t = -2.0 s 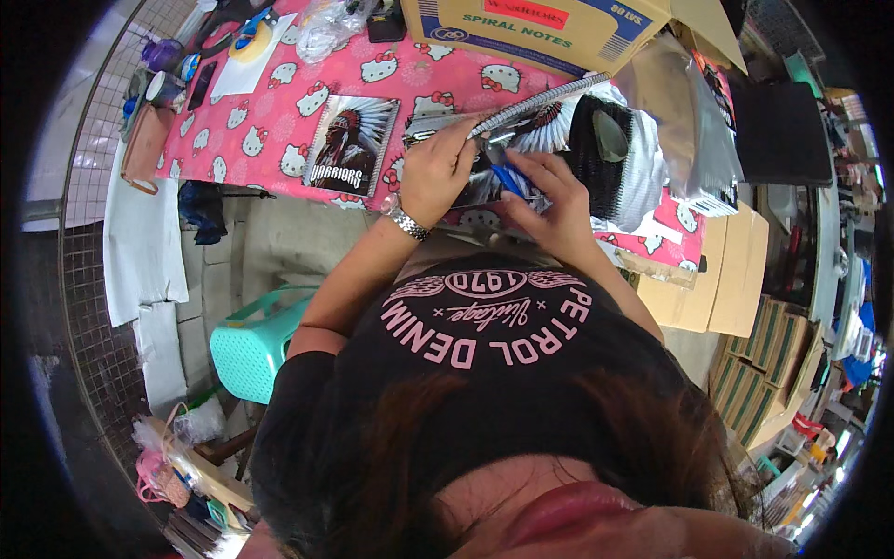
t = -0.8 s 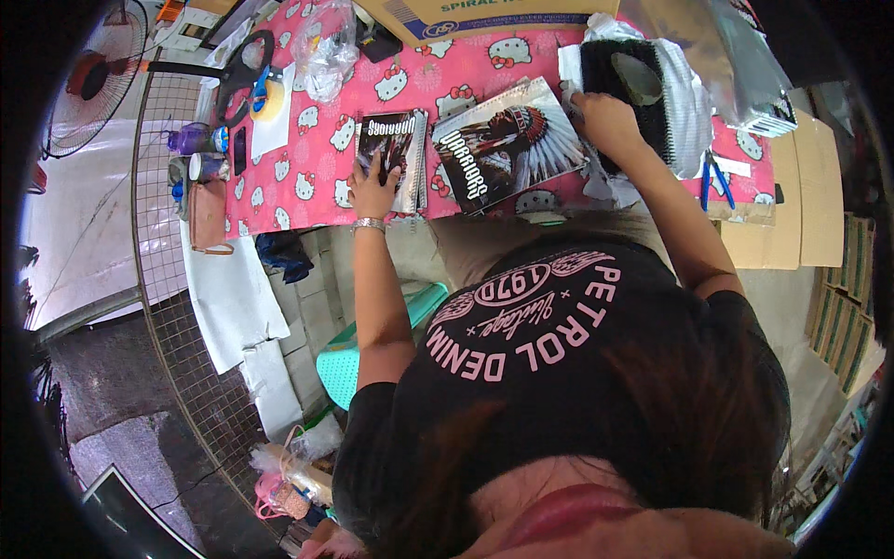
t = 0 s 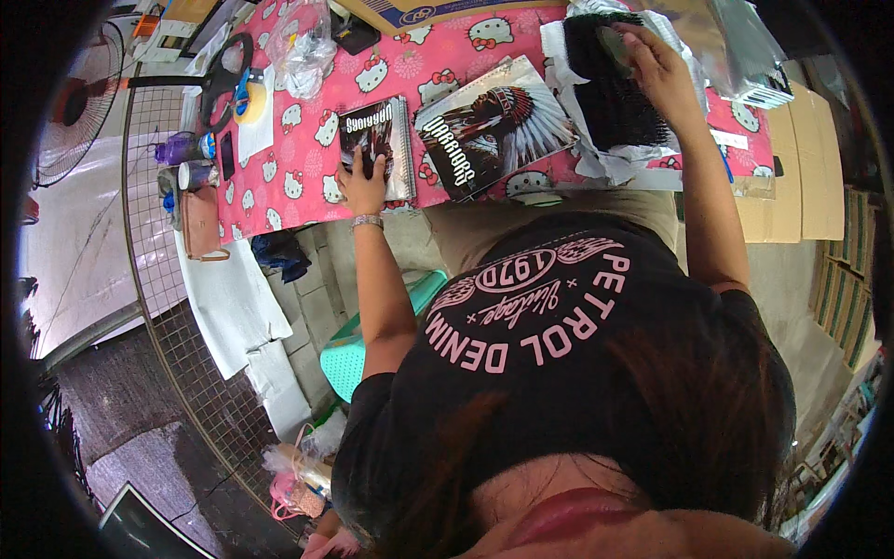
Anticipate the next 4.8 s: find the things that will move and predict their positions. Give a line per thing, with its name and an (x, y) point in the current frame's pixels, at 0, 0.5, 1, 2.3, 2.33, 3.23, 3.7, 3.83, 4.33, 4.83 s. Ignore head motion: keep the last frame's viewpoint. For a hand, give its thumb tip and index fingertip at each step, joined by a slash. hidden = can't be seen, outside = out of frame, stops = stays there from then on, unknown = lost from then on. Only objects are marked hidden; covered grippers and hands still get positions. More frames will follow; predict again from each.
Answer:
dark green rubber pad: (616, 48) (616, 48) (616, 48) (620, 60) (618, 60) (571, 112) (574, 108) (535, 99) (514, 110) (507, 107)
Warriors notebook: (494, 129) (501, 120) (484, 131) (473, 138) (470, 141) (479, 142) (473, 140) stops
black spiral coil: (622, 35) (622, 59) (608, 113) hidden hidden (611, 161) (611, 163) (595, 155) (560, 153) (546, 143)
left hand: (384, 157)/(357, 145) (478, 81)/(474, 71) (477, 129)/(486, 109) (522, 151)/(510, 128) (514, 148)/(499, 126) (502, 143)/(466, 118) (487, 141)/(447, 117) (482, 136)/(446, 118) (472, 140)/(442, 116) (483, 140)/(446, 118)
right hand: (628, 41)/(616, 30) (610, 52)/(597, 25) (579, 113)/(568, 94) (626, 82)/(613, 61) (626, 82)/(612, 60) (554, 130)/(531, 120) (555, 112)/(515, 122) (518, 126)/(497, 117) (494, 126)/(473, 116) (507, 119)/(474, 117)

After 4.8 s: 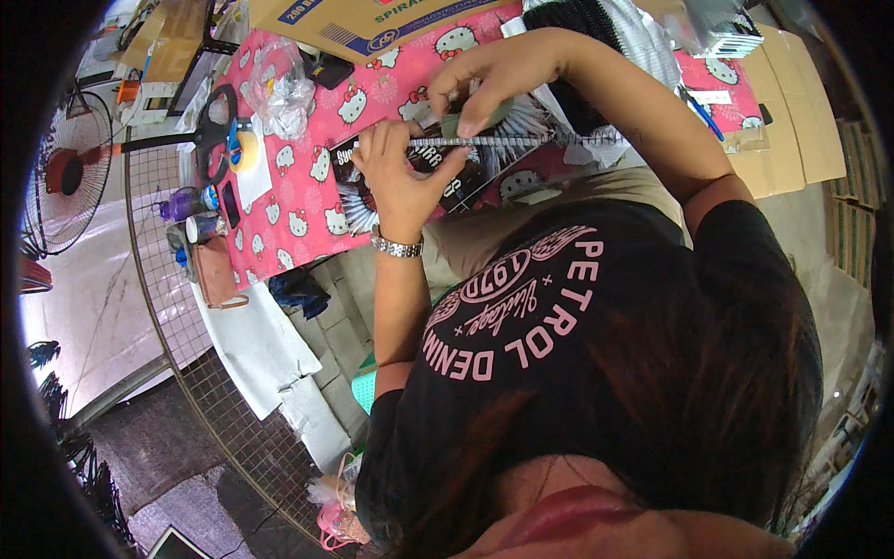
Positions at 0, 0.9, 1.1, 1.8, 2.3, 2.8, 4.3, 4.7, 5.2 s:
blue-handled pliers: (697, 110) (697, 110) (697, 110) (704, 114) (435, 159) (437, 178) hidden (687, 101) (687, 101)
dark green rubber pad: (458, 115) (437, 110) (553, 33) (563, 33) stops
Warriors notebook: (450, 151) (463, 139) (455, 116) (445, 94) (444, 90) (446, 95) (370, 180) stops
Warriors notebook: (475, 151) (475, 151) (475, 151) (475, 151) (475, 151) (475, 151) (480, 135) (474, 121) (469, 139)
black spiral coil: (517, 141) (469, 129) (449, 95) (424, 79) (433, 79) (430, 82) (391, 150) hidden hidden
black spiral coil: hidden hidden hidden hidden hidden hidden (626, 35) (580, 62) (576, 106)
left hand: (463, 152)/(422, 138) (413, 148)/(391, 136) (400, 139)/(384, 134) (399, 133)/(386, 124) (408, 138)/(393, 126) (403, 146)/(389, 131) (450, 98)/(444, 87) (420, 101)/(415, 86) (466, 151)/(456, 133)
right hand: (472, 126)/(444, 131) (452, 118)/(437, 113) (549, 55)/(540, 27) (701, 117)/(715, 104) (487, 183)/(457, 127) (461, 181)/(441, 161) (619, 22)/(621, 14) (572, 61)/(556, 51) (553, 114)/(531, 97)

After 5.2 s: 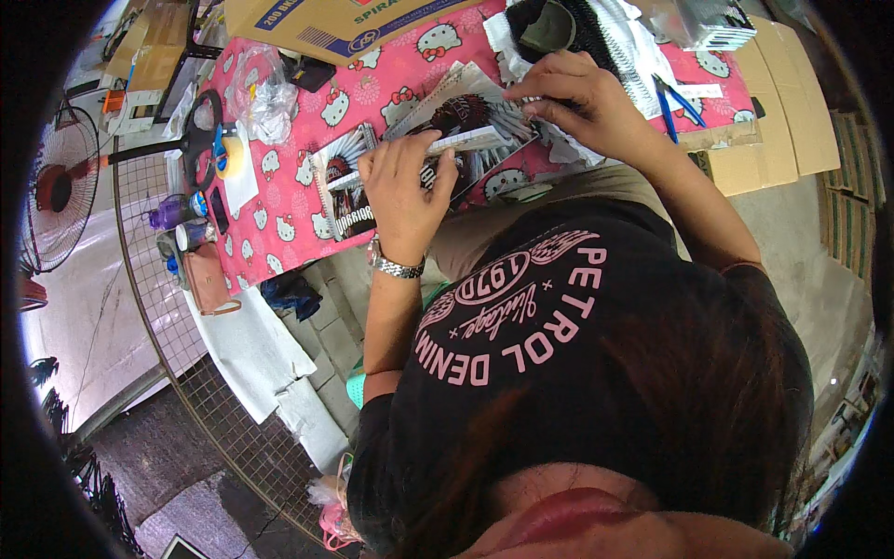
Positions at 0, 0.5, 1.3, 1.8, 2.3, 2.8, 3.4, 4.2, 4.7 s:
dark green rubber pad: (548, 28) (548, 28) (548, 28) (538, 34) (532, 114) (492, 107) (474, 105) (477, 97) (430, 95)
Warriors notebook: (440, 151) (442, 145) (434, 150) (449, 142) (448, 138) (443, 141) (435, 137) (455, 130) (459, 130)
black spiral coil: (559, 103) (554, 111) (527, 125) (568, 136) (577, 134) (572, 154) (557, 142) (528, 127) (484, 116)
left hand: (446, 153)/(435, 136) (451, 143)/(435, 134) (466, 141)/(465, 113) (461, 147)/(445, 124) (480, 146)/(447, 126) (479, 148)/(443, 122) (481, 147)/(435, 117) (451, 133)/(417, 110) (402, 130)/(389, 115)
right hand: (535, 113)/(512, 96) (530, 115)/(508, 101) (516, 129)/(503, 103) (539, 41)/(529, 20) (565, 118)/(496, 109) (525, 128)/(474, 109) (509, 122)/(459, 105) (507, 94)/(455, 90) (456, 99)/(418, 95)

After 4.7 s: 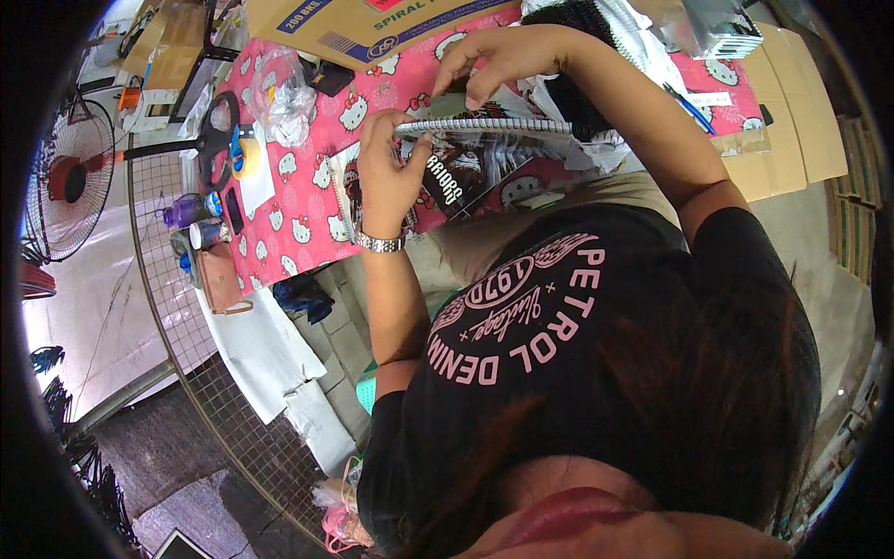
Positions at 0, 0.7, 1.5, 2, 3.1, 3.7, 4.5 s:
blue-handled pliers: (686, 106) (686, 106) (678, 109) (544, 134) (708, 95) (707, 114) (707, 114)
dark green rubber pad: (453, 102) (438, 96) (547, 53) stops
Warriors notebook: (479, 137) (478, 137) (456, 88) (456, 83) (324, 200) (370, 182) (365, 186)
Warriors notebook: (472, 170) (472, 170) (472, 170) (472, 170) (472, 170) (472, 170) (482, 141)
black spiral coil: (503, 124) (500, 126) (434, 66) (458, 74) (329, 193) (402, 176) (391, 158)
black spiral coil: hidden hidden hidden hidden hidden (623, 68) (592, 42)
left hand: (423, 136)/(410, 121) (427, 133)/(406, 116) (399, 127)/(393, 121) (428, 138)/(414, 127) (285, 187)/(284, 171) (372, 189)/(344, 177) (439, 112)/(431, 99)
right hand: (476, 107)/(439, 102) (450, 100)/(418, 93) (669, 115)/(688, 92) (552, 147)/(542, 91) (696, 96)/(705, 78) (615, 54)/(624, 47) (591, 23)/(577, 22)

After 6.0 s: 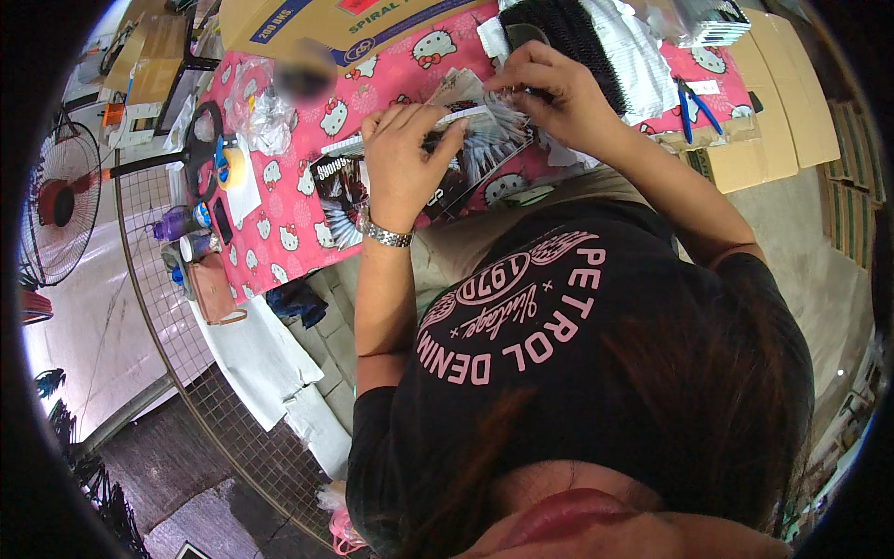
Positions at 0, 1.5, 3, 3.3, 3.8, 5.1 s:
dark green rubber pad: (525, 36) (531, 53) (489, 108) (479, 97) (470, 94) (484, 44)
Warriors notebook: (444, 140) (444, 143) (433, 149) (430, 145) (449, 141) (454, 123)
black spiral coil: (538, 95) (566, 146) (560, 146) (548, 141) (534, 134) (450, 99)
left hand: (463, 128)/(445, 119) (450, 143)/(441, 123) (465, 148)/(435, 129) (457, 147)/(427, 125) (446, 139)/(419, 122) (394, 128)/(382, 119)
right hand: (519, 99)/(491, 88) (526, 65)/(515, 43) (502, 130)/(465, 121) (486, 133)/(460, 119) (489, 118)/(454, 112) (492, 69)/(483, 44)

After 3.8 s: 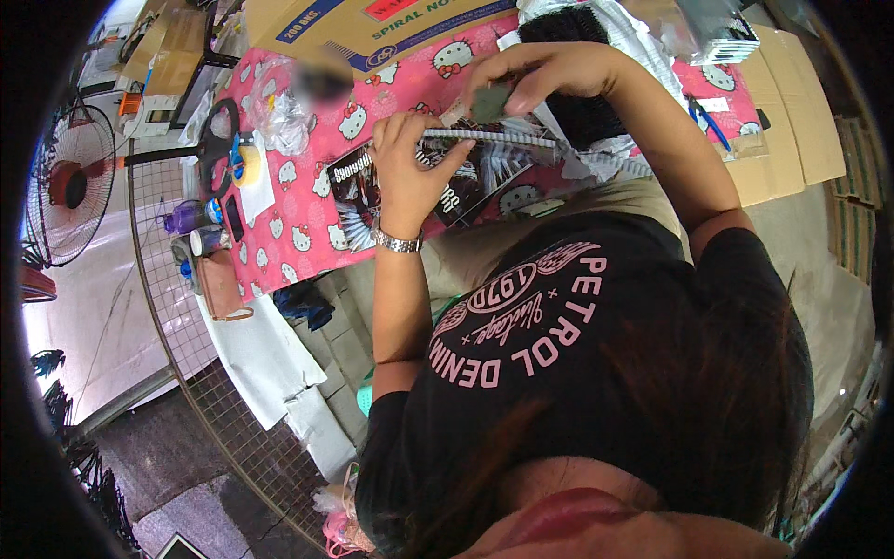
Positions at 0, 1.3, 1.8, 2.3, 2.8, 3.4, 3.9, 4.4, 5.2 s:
blue-handled pliers: (704, 120) (704, 120) (691, 116) (503, 166) (486, 188) (685, 123) (697, 123) stops
dark green rubber pad: (492, 102) (503, 55) (571, 51) stops
Warriors notebook: (472, 145) (475, 130) (463, 122) (484, 106) (476, 105) (362, 197) stops
Warriors notebook: (479, 170) (479, 170) (479, 170) (479, 170) (479, 170) (479, 170) (479, 170) (475, 149) (459, 158)
black spiral coil: (552, 144) (470, 107) (453, 82) (482, 82) (475, 89) (397, 185) (398, 185) (386, 158) hidden
black spiral coil: hidden hidden hidden hidden hidden hidden hidden (618, 55) (625, 33)
left hand: (465, 145)/(440, 127) (415, 132)/(403, 123) (414, 144)/(406, 136) (445, 147)/(435, 136) (433, 159)/(422, 146) (338, 242)/(334, 244) (344, 238)/(337, 237) (452, 111)/(447, 101) (461, 158)/(460, 136)
right hand: (510, 126)/(476, 119) (511, 80)/(503, 55) (682, 124)/(693, 102) (520, 174)/(493, 134) (487, 174)/(466, 162) (684, 79)/(682, 64) (609, 55)/(615, 47) (608, 51)/(612, 37) (625, 32)/(620, 14)

